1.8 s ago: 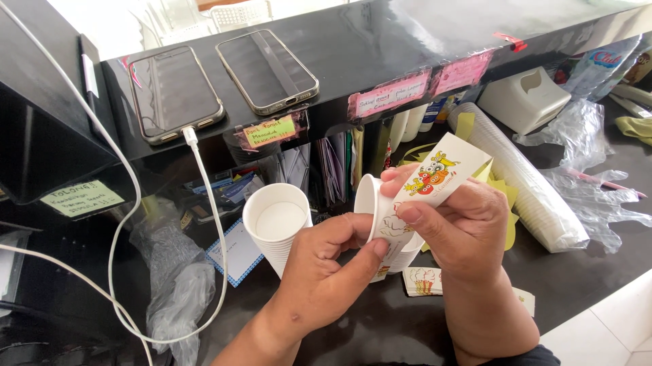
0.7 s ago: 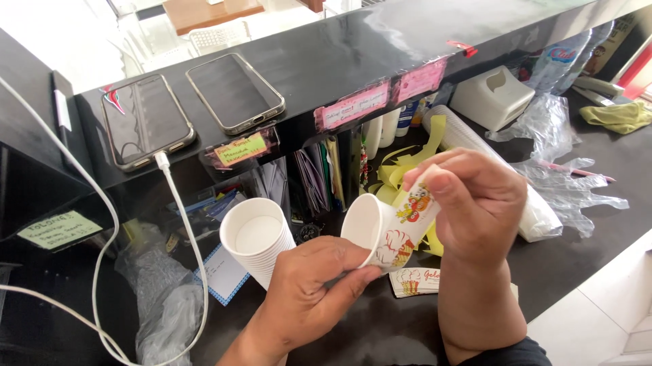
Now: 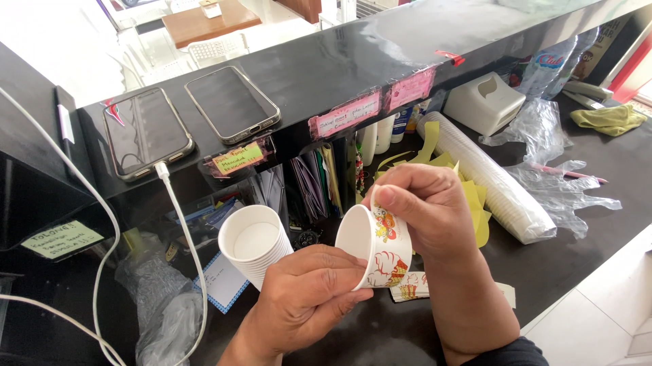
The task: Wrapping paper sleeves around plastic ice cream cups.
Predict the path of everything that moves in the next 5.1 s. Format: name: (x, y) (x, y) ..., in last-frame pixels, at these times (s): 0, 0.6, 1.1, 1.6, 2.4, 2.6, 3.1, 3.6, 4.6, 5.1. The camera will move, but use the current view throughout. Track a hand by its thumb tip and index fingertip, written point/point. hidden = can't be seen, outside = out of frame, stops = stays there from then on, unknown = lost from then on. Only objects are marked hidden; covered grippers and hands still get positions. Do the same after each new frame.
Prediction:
white ice cream cup: (373, 247) (378, 254) (353, 220) (349, 211) (338, 224) (336, 229) (248, 216) (246, 230) stops
printed gelato paper sleeve: (388, 249) (392, 255) (353, 197) (357, 152) (339, 226) (335, 235) hidden hidden hidden hidden
printed gelato paper sleeve: (420, 286) (420, 286) (420, 286) (420, 286) (420, 286) (420, 286) (420, 286) (420, 286) (441, 296) (370, 355)
left hand: (366, 295)/(364, 283) (356, 285)/(365, 286) (332, 271)/(346, 234) (337, 257)/(348, 238) (327, 251)/(337, 245) (328, 255)/(339, 243) (248, 250)/(264, 233) (338, 358)/(272, 258) outside/(332, 341) (385, 294)/(387, 314)
right hand: (381, 193)/(378, 203) (374, 189)/(362, 172) (349, 255)/(354, 223) (415, 225)/(374, 120) (387, 338)/(389, 162) (364, 360)/(370, 217) (436, 274)/(433, 250) (441, 300)/(439, 273) (473, 280)/(464, 269) (363, 343)/(349, 339)

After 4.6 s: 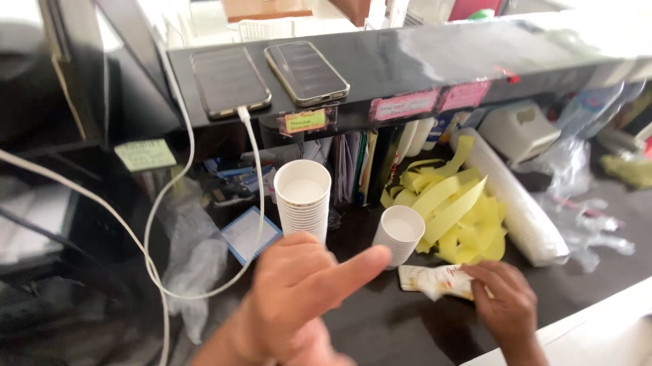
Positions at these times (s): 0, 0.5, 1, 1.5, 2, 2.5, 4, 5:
printed gelato paper sleeve: (448, 280) (409, 287) (371, 199) (361, 189) (355, 191) (355, 184) (360, 242) hidden
left hand: (355, 360)/(382, 256) (411, 253)/(408, 271) (374, 216)/(376, 229) (372, 210)/(371, 209) (365, 210)/(362, 210) (363, 211)/(359, 214) unknown
right hand: (474, 279)/(469, 267) (376, 299)/(367, 291) (408, 211)/(413, 205) (389, 222)/(386, 215) (378, 221)/(378, 216) (380, 220)/(375, 218) (368, 237)/(364, 236) (430, 266)/(430, 245)

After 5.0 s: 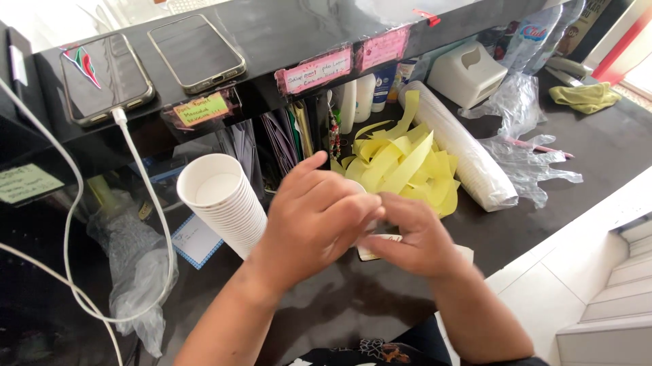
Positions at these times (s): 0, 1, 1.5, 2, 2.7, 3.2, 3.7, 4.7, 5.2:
white ice cream cup: hidden (341, 244) (335, 259) (338, 259) (338, 268) (351, 274) (338, 261) (337, 267) (341, 269)
printed gelato paper sleeve: hidden (362, 257) (341, 267) (342, 266) (354, 278) (449, 273) (394, 303) (348, 278) (354, 277)
left hand: (375, 210)/(373, 201) (337, 266)/(341, 253) (318, 273)/(334, 267) (331, 280)/(339, 272) (339, 296)/(342, 295) (342, 310)/(344, 299) (327, 291)/(333, 279) (329, 297)/(339, 288) (333, 297)/(340, 289)
right hand: (368, 244)/(366, 222) (378, 236)/(375, 225) (341, 246)/(347, 259) (342, 245)/(348, 257) (380, 244)/(387, 252) (549, 260)/(529, 253) (406, 317)/(416, 252) (353, 276)/(373, 233) (375, 250)/(380, 236)

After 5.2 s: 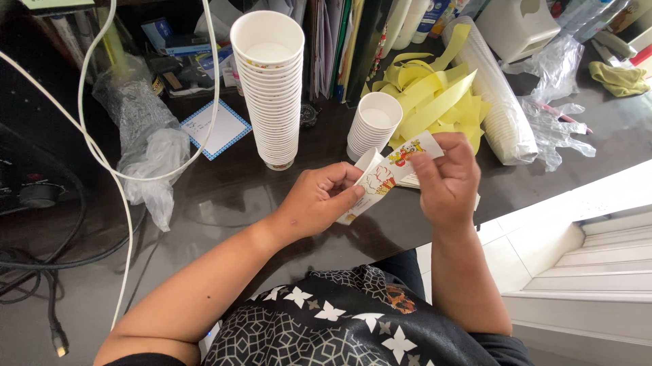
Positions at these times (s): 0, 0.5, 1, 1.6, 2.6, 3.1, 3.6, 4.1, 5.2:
white ice cream cup: (370, 171) (378, 183) (388, 191) (370, 177) (382, 186) (375, 185) (371, 184) outside hidden
printed gelato paper sleeve: (385, 177) (390, 185) (398, 203) (389, 166) (405, 145) (388, 179) (372, 185) (322, 10) hidden
left hand: (360, 191)/(367, 187) (365, 202)/(373, 197) (366, 210)/(377, 207) (354, 179)/(353, 204) (378, 215)/(366, 217) (373, 209)/(360, 214) (361, 184)/(362, 189) (277, 50)/(292, 31) (321, 60)/outside
right hand: (415, 155)/(422, 143) (416, 145)/(412, 152) (396, 156)/(394, 156) (363, 203)/(378, 175) (436, 177)/(418, 151) (392, 204)/(418, 155) (365, 207)/(368, 182) (408, 188)/(417, 162) (422, 192)/(426, 175)

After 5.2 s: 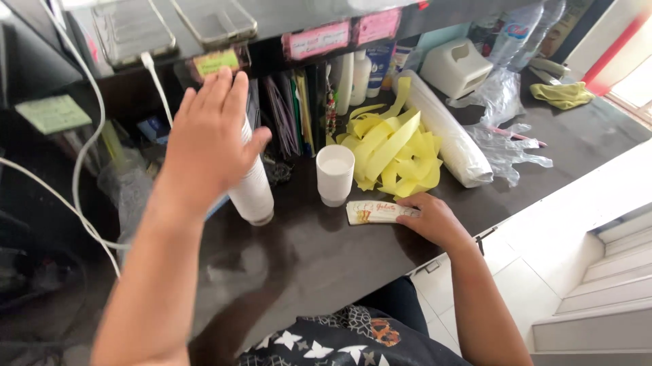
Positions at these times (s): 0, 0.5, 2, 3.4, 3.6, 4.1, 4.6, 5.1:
printed gelato paper sleeve: (387, 211) (387, 211) (383, 203) (362, 228) (350, 200) (363, 189) (363, 216) (361, 215)
left hand: (267, 135)/(239, 81) (160, 322)/(214, 246) (267, 263)/(276, 213) (338, 188)/(344, 171) (337, 189)/(345, 165) (318, 182)/(310, 153) (373, 250)/(382, 200) (370, 255)/(378, 204)
right hand: (401, 220)/(402, 204) (403, 219)/(402, 201) (409, 219)/(406, 200) (382, 233)/(374, 220) (366, 226)/(385, 197) (432, 207)/(444, 193) (394, 252)/(397, 203) (400, 251)/(397, 201)

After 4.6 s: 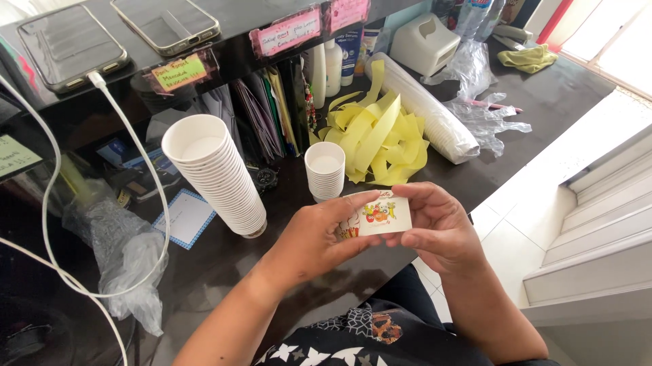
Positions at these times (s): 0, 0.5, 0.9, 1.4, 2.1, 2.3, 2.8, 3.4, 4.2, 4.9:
printed gelato paper sleeve: (377, 217) (375, 217) (376, 219) (374, 214) (385, 205) (382, 207) (366, 206) (326, 191) (351, 218) (350, 232)
printed gelato paper sleeve: hidden hidden hidden hidden hidden hidden (369, 230) (395, 193) (391, 197) (391, 197)
left hand: (380, 244)/(381, 190) (377, 250)/(377, 195) (377, 252)/(378, 198) (375, 236)/(382, 201) (370, 219)/(390, 193) (377, 223)/(389, 191) (371, 213)/(378, 191) (339, 193)/(339, 192) (368, 216)/(358, 222) (373, 231)/(362, 237)
right hand: (400, 243)/(395, 191) (407, 241)/(396, 189) (413, 229)/(395, 190) (408, 220)/(393, 182) (380, 222)/(399, 176) (383, 219)/(398, 177) (396, 206)/(408, 173) (433, 192)/(441, 177) (385, 224)/(381, 218) (385, 235)/(382, 232)

